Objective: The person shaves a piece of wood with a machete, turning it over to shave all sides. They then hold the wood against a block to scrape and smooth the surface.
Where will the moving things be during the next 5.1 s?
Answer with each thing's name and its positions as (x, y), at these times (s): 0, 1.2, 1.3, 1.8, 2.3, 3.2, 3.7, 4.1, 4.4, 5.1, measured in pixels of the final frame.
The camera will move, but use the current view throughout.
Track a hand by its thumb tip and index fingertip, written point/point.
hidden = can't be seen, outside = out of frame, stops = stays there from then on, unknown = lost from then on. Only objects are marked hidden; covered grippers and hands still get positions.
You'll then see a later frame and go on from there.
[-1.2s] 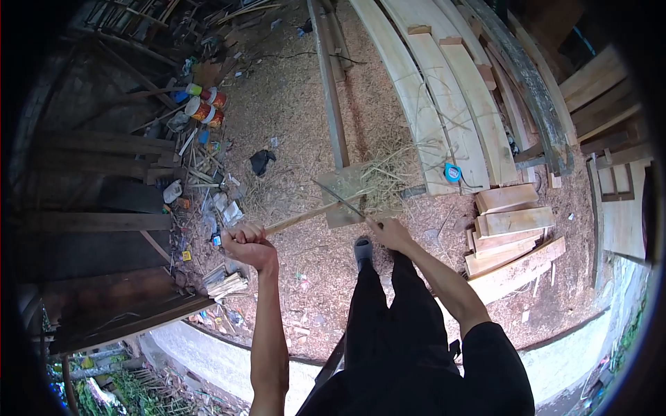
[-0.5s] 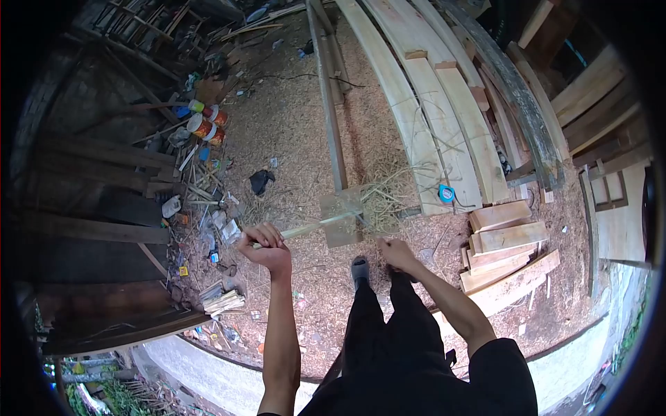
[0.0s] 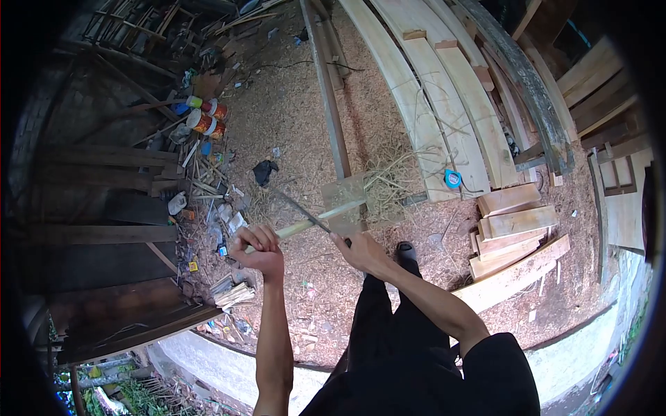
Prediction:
long pale wooden strip: (307, 224) (292, 228) (292, 223) (293, 225) (299, 218) (296, 217) (309, 219) (304, 217) (298, 219) (302, 215)
machete with black handle: (308, 214) (343, 217) (325, 215) (354, 211) (358, 217) (380, 216) (321, 209) (348, 209) (351, 212) (373, 211)
left hand: (231, 236)/(254, 245) (223, 236)/(242, 245) (223, 228)/(242, 238) (220, 233)/(239, 241) (225, 221)/(244, 232) (227, 221)/(246, 231) (234, 230)/(263, 236) (229, 236)/(252, 242) (223, 237)/(245, 241) (223, 229)/(245, 233)
right hand: (336, 234)/(345, 243) (356, 229)/(369, 241) (351, 234)/(364, 242) (370, 227)/(379, 235) (379, 234)/(389, 239) (392, 229)/(401, 247) (342, 224)/(354, 236) (355, 218)/(364, 233) (360, 224)/(371, 236) (384, 225)/(392, 239)

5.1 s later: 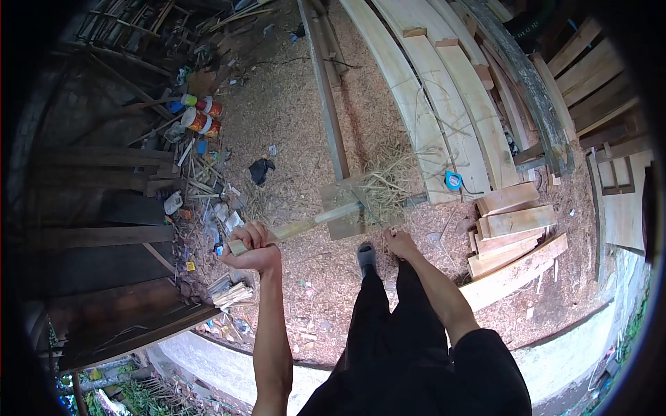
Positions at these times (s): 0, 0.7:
long pale wooden strip: (303, 225) (244, 242)
machete with black handle: (373, 213) (319, 177)
left hand: (222, 241)/(245, 245) (153, 173)/(190, 199)
right hand: (384, 228)/(392, 241) (320, 229)/(336, 222)

